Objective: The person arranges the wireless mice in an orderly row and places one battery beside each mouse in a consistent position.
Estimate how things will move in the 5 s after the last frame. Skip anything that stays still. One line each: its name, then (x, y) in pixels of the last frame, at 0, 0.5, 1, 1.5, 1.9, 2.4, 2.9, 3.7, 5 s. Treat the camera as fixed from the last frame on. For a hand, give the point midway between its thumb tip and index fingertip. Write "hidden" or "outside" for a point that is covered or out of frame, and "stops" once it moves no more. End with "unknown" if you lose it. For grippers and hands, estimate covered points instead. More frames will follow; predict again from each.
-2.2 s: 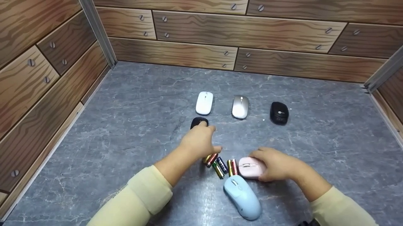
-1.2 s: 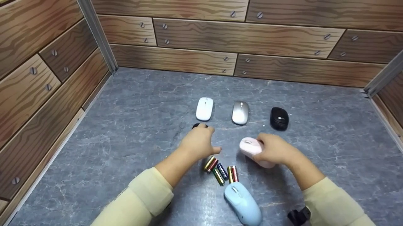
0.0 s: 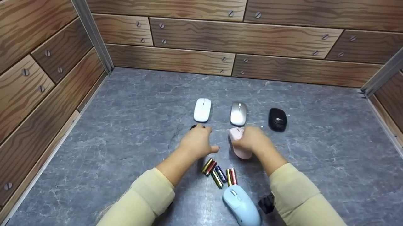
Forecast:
light blue wireless mouse: (242, 206) (242, 206) (242, 206) (242, 206) (242, 206) (242, 206) (242, 207) (245, 199) (255, 161)
right hand: (243, 142) (242, 144) (240, 142) (242, 138) (243, 138) (242, 172) (241, 200) (251, 200) (260, 166)

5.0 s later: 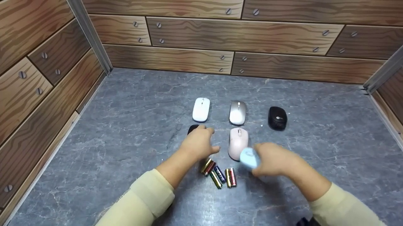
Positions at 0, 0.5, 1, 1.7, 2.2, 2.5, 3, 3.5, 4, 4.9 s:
light blue wireless mouse: (254, 161) (274, 147) (278, 145) stops
left hand: (222, 143) (225, 137) (228, 137) (226, 138) (227, 139) (227, 139) (223, 137) (220, 139) (220, 147) (222, 157)
right hand: (259, 166) (274, 145) (280, 142) (279, 146) (279, 146) (278, 146) (274, 136) (251, 146) (238, 165) (237, 179)

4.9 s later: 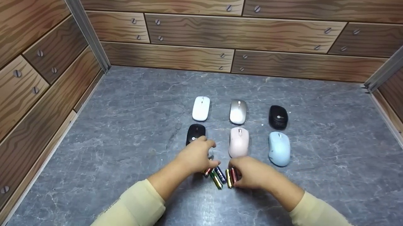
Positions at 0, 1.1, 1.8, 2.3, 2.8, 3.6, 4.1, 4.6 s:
red battery: (234, 176) (237, 173) (247, 153) (267, 128) (287, 116) stops
left hand: (222, 157) (225, 159) (230, 148) (240, 133) (242, 127) (240, 130) (238, 131) (236, 129)
right hand: (237, 180) (243, 176) (253, 159) (270, 133) (290, 121) (293, 124) unknown

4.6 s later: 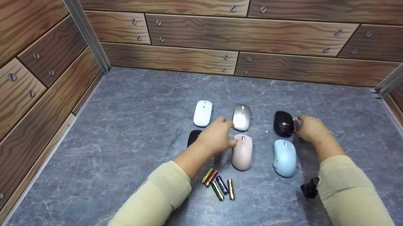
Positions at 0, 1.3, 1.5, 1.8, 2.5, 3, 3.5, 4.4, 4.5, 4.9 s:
gold and black battery: (230, 189) (230, 189) (230, 189) (230, 189) (230, 189) (231, 188) (230, 188) (237, 179) (239, 176) (247, 161)
left hand: (239, 136) (227, 146) (225, 149) (223, 154) (218, 165) (218, 167) (218, 168) (219, 166) (219, 165) (224, 160)
right hand: (300, 127) (269, 140) (261, 148) (252, 160) (238, 182) (237, 193) (238, 193) (244, 184) (246, 181) (252, 165)

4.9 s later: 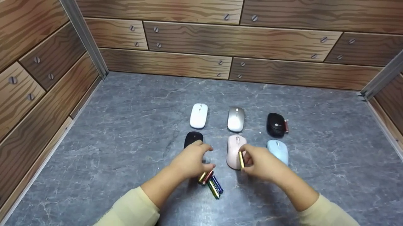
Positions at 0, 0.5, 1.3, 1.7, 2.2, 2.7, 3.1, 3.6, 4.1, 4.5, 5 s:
gold and black battery: (241, 160) (248, 140) (248, 120) (246, 121) stops
left hand: (219, 160) (224, 149) (223, 133) (224, 132) (225, 133) (225, 132) (224, 133) (223, 136) (221, 144) (217, 153) (216, 166)
right hand: (246, 164) (252, 144) (253, 124) (252, 124) (250, 126) (250, 124) (253, 123) (253, 125) (243, 138) (236, 150) (226, 170)

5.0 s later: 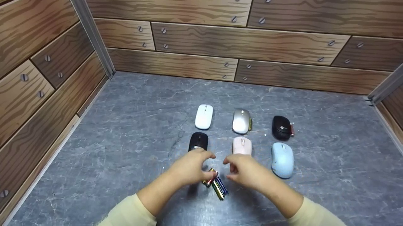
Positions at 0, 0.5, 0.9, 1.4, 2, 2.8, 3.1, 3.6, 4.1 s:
dark blue battery: (222, 185) (222, 185) (222, 184) (223, 185) (223, 186) (224, 188) (224, 184) (225, 168) (222, 147)
left hand: (221, 167) (219, 170) (220, 170) (220, 170) (220, 170) (220, 171) (220, 170) (218, 164) (214, 148)
right hand: (231, 171) (227, 185) (227, 186) (231, 187) (229, 188) (230, 190) (232, 187) (231, 172) (226, 150)

